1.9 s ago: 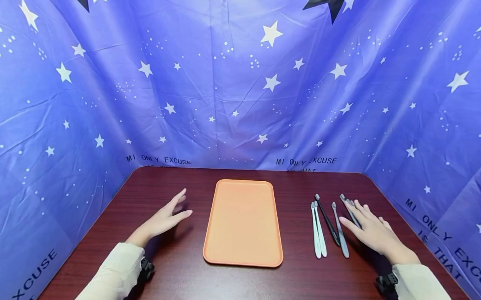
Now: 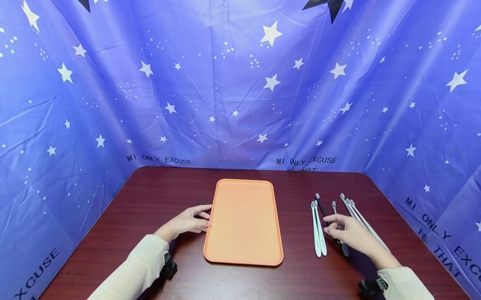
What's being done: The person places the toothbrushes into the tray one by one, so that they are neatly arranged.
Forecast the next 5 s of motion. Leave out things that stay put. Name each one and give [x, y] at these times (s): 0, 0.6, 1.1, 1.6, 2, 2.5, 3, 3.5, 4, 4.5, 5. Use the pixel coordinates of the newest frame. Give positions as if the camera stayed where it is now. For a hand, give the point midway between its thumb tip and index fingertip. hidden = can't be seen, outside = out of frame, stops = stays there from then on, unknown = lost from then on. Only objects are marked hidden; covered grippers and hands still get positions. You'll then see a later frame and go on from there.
white toothbrush: [316, 230] [315, 230] [312, 228] [305, 225] [303, 220] [293, 214] [274, 214] [252, 213] [239, 211] [224, 213] [219, 213]
right hand: [328, 226] [322, 240] [318, 243] [317, 243] [315, 235] [300, 227] [280, 227] [257, 225] [241, 223] [225, 226] [219, 226]

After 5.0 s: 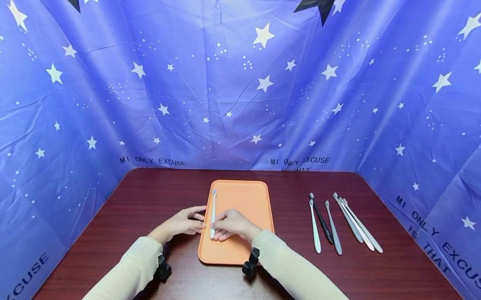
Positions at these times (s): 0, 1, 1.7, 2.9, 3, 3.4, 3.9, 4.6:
right hand: [214, 227] [214, 225] [215, 223] [226, 221] [230, 221] [252, 223] [274, 222] [301, 233]

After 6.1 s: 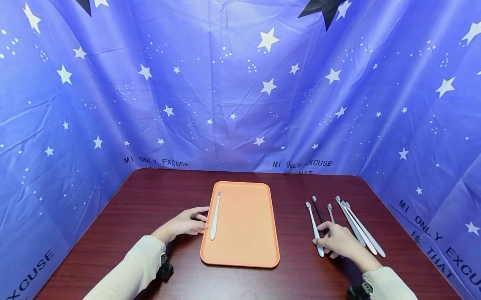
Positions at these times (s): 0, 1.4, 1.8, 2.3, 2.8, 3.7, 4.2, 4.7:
white toothbrush: [315, 230] [303, 221] [290, 217] [273, 216] [259, 214] [236, 215] [226, 216] [225, 216]
right hand: [320, 238] [307, 229] [295, 226] [277, 224] [262, 222] [238, 223] [228, 226] [226, 225]

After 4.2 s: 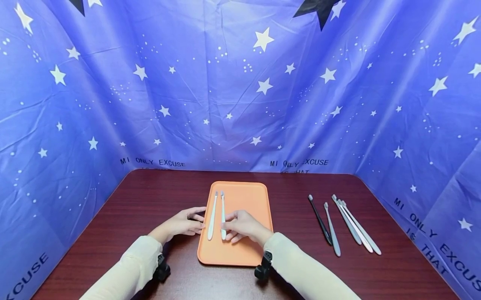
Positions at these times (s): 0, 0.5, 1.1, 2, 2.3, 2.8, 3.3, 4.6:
right hand: [225, 226] [223, 225] [221, 225] [221, 223] [221, 223] [222, 223] [227, 223] [269, 221]

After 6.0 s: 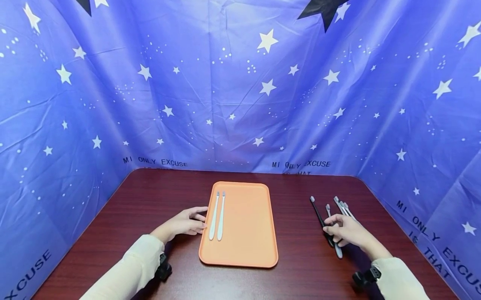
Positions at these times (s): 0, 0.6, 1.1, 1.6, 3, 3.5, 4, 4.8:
black toothbrush: [322, 223] [321, 222] [319, 221] [317, 222] [304, 216] [294, 214] [279, 212] [259, 210]
right hand: [329, 229] [332, 230] [327, 230] [325, 232] [311, 226] [299, 223] [283, 221] [263, 220]

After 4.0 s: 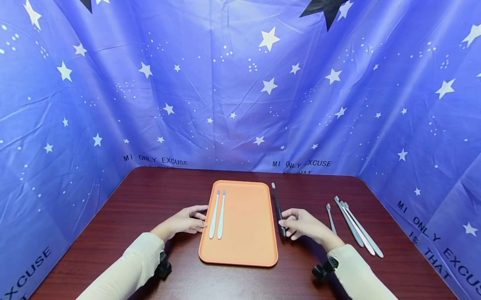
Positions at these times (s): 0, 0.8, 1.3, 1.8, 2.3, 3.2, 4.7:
black toothbrush: [279, 211] [259, 209] [242, 215] [232, 217] stops
right hand: [284, 220] [263, 219] [245, 223] [235, 225] [232, 224] [230, 223] [234, 225]

